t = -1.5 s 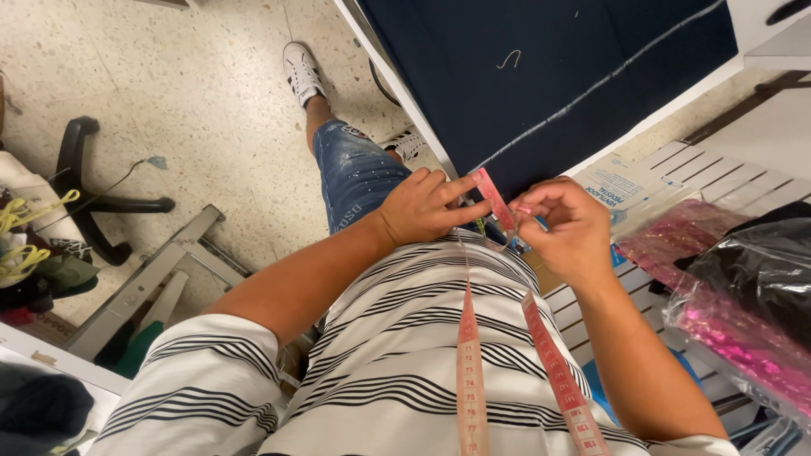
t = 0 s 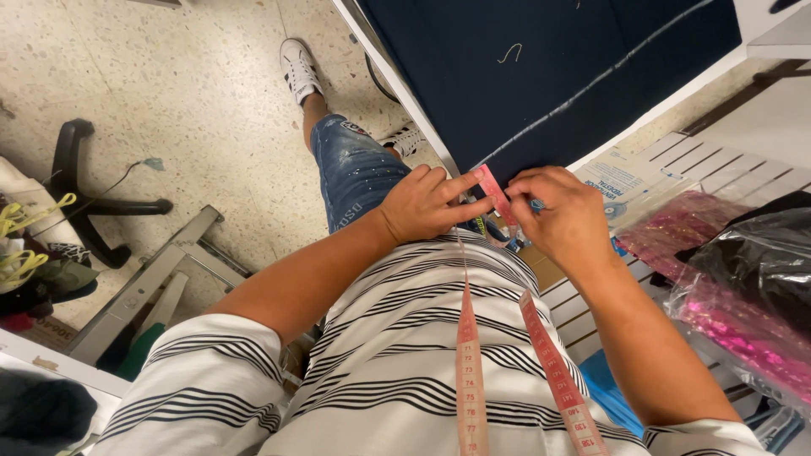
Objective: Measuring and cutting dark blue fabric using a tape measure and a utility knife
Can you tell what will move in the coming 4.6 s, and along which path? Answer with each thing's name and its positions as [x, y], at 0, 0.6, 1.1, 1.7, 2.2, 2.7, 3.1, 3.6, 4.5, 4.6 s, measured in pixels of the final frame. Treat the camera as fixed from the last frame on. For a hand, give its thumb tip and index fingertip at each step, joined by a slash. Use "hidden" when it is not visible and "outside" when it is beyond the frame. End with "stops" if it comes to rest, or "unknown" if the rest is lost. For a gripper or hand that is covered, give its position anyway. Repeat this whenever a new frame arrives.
pink tape measure: [495, 198] [506, 196] [705, 111] outside outside outside outside [806, 18] [796, 8] [804, 4]
left hand: [452, 190]/[497, 200] [461, 200]/[499, 196] [536, 202]/[557, 197] [665, 123]/[709, 53] [656, 122]/[712, 51] [637, 143]/[697, 54] [638, 138]/[697, 46] [628, 133]/[692, 49] [630, 127]/[693, 48] [634, 119]/[694, 48]
right hand: [514, 187]/[509, 194] [531, 227]/[521, 214] [633, 139]/[608, 166] [711, 79]/[690, 96] [718, 71]/[697, 92] [727, 39]/[746, 10] [726, 34]/[731, 29] [732, 28]/[719, 22] [730, 35]/[710, 31] [741, 31]/[715, 21]

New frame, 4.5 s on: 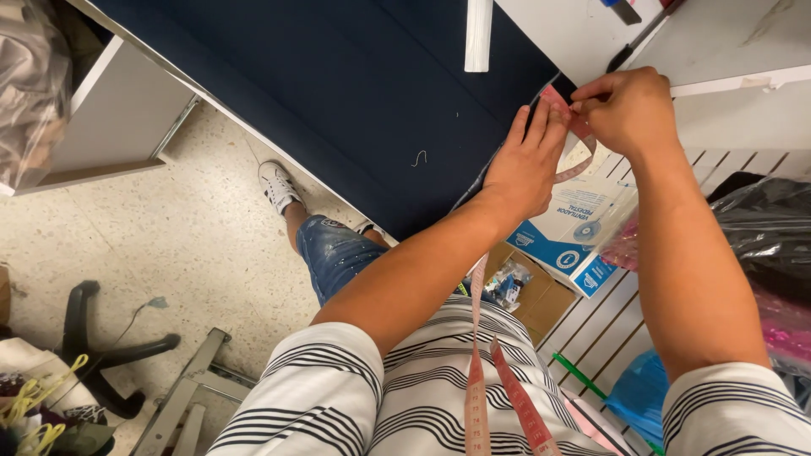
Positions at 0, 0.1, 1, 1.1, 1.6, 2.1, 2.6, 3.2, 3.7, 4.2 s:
pink tape measure: [573, 124] [572, 124] [301, 287] stops
metal ruler: [479, 33] [479, 33] outside outside [485, 206] [510, 172] [501, 192] [501, 193] stops
left hand: [548, 182]/[567, 117] [548, 176]/[567, 117] [494, 33]/outside [487, 47]/[444, 5] [455, 260]/[436, 258] [532, 155]/[550, 119] [525, 176]/[553, 134] [512, 189]/[551, 132] [511, 219]/[556, 132] [491, 233]/[557, 133]
right hand: [588, 104]/[573, 104] [595, 99]/[574, 96] [519, 255]/[515, 240] [517, 265]/[513, 249] [440, 270]/[471, 257] [452, 220]/[482, 214] [436, 254]/[470, 239] [416, 281]/[460, 281] [438, 279]/[448, 278] [436, 280]/[447, 277]

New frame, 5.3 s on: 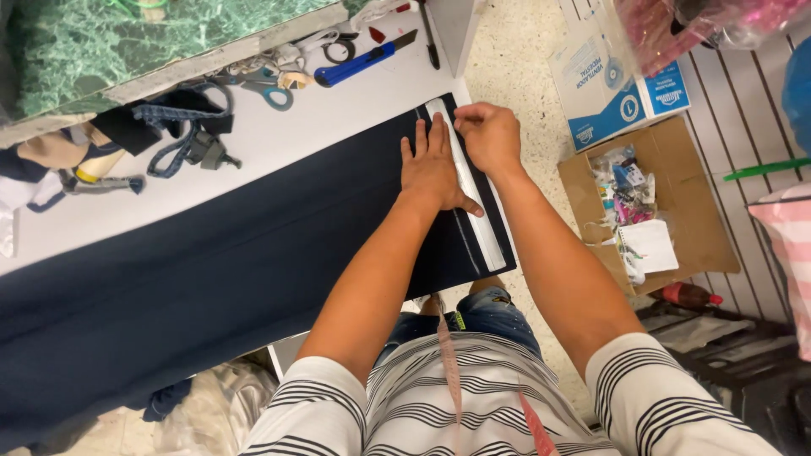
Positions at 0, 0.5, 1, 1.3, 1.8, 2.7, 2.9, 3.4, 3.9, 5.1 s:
left hand: [482, 217]/[443, 128] [481, 217]/[441, 127] [481, 216]/[440, 127] [480, 217]/[442, 129] [478, 220]/[441, 126] [481, 216]/[449, 140] [483, 236]/[456, 164] [487, 244]/[454, 160] [485, 245]/[453, 158] [473, 210]/[438, 132]
right hand: [455, 125]/[453, 113] [454, 117]/[448, 107] [454, 107]/[448, 102] [452, 101]/[446, 101] [478, 162]/[470, 169] [499, 236]/[493, 238] [499, 243]/[496, 233] [497, 232]/[494, 233] [510, 267]/[504, 268] [490, 198]/[489, 193]

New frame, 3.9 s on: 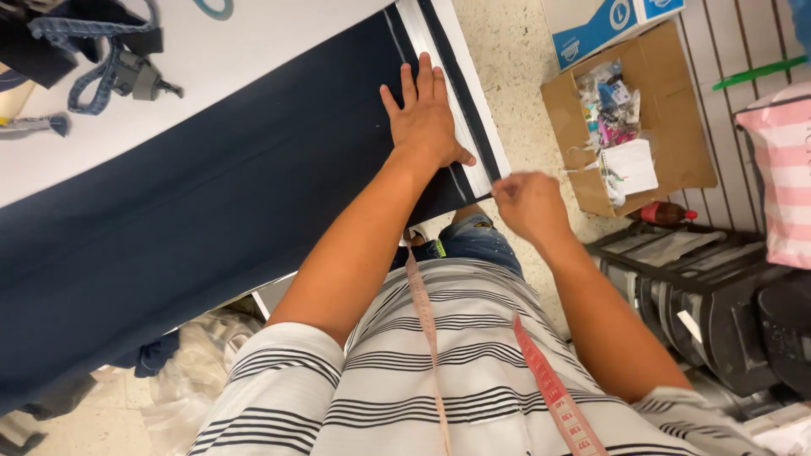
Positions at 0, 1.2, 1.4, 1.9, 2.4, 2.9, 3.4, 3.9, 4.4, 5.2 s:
metal ruler: [452, 101] [442, 103] [442, 99] [440, 97] [440, 96] [440, 94] [440, 92] [444, 94] [445, 105] [457, 134]
left hand: [473, 166]/[434, 67] [459, 128]/[415, 35] [460, 125]/[412, 30] [460, 121]/[410, 27] [457, 122]/[412, 27] [457, 120]/[411, 26] [455, 120]/[410, 19] [455, 122]/[412, 21] [461, 135]/[423, 35] [476, 168]/[443, 91]
right hand: [500, 189]/[494, 192] [478, 112]/[477, 106] [450, 60]/[445, 49] [438, 41]/[432, 35] [439, 40]/[434, 34] [440, 32]/[430, 32] [435, 0]/[442, 11] [428, 20]/[428, 19] [493, 131]/[488, 131] [480, 144]/[478, 143]

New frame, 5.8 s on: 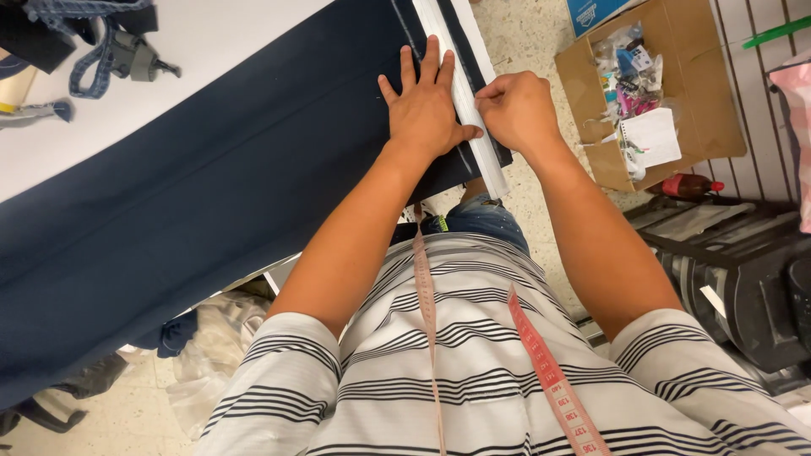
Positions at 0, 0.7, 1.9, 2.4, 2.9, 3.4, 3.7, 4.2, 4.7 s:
metal ruler: [464, 96] [463, 94] [435, 53] [434, 48] [434, 48] [434, 48] [434, 48] [435, 47] [425, 63]
left hand: [481, 135]/[446, 53] [482, 135]/[444, 49] [449, 80]/[417, 5] [451, 74]/outside [450, 76]/[414, 0] [451, 78]/outside [450, 78]/outside [449, 78]/outside [433, 67]/[394, 19]
right hand: [484, 100]/[476, 103] [499, 131]/[496, 141] [534, 175]/[526, 165] [478, 55]/[479, 49] [446, 21]/[442, 14] outside outside [485, 83]/[480, 78] [534, 147]/[532, 152]

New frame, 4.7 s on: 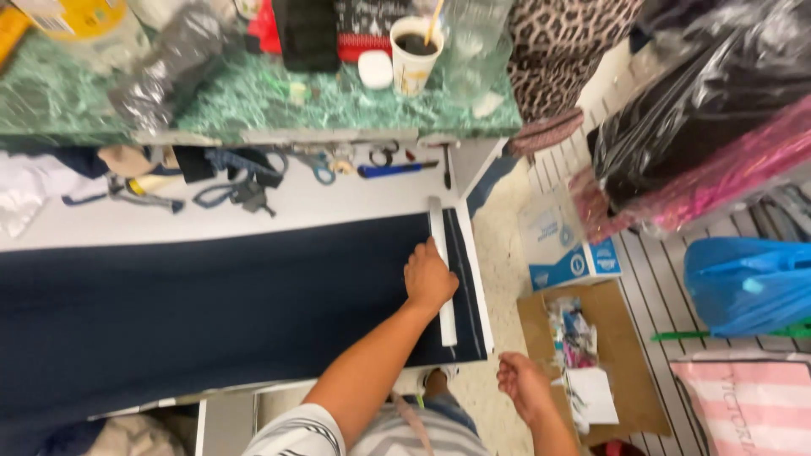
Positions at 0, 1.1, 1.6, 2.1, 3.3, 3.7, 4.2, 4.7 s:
metal ruler: [442, 270] [292, 316] [365, 319] [348, 282] [241, 298] [320, 313] [461, 314] [418, 306]
dark blue fabric trousers: [228, 310] [228, 310] [231, 307] [236, 306] [195, 309] [213, 310] stops
left hand: [447, 274]/[430, 239] [312, 318]/[290, 304] [383, 327]/[377, 326] [366, 290]/[356, 277] [255, 321]/[253, 315] [317, 303]/[348, 302] [423, 321]/[418, 301] [424, 326]/[419, 308]
right hand: [504, 356]/[502, 360] [482, 351]/[473, 361] [469, 342]/[473, 340] [380, 359]/[381, 344] [472, 276]/[483, 272] [419, 342]/[419, 331] [454, 355]/[474, 327] [435, 360]/[429, 338]

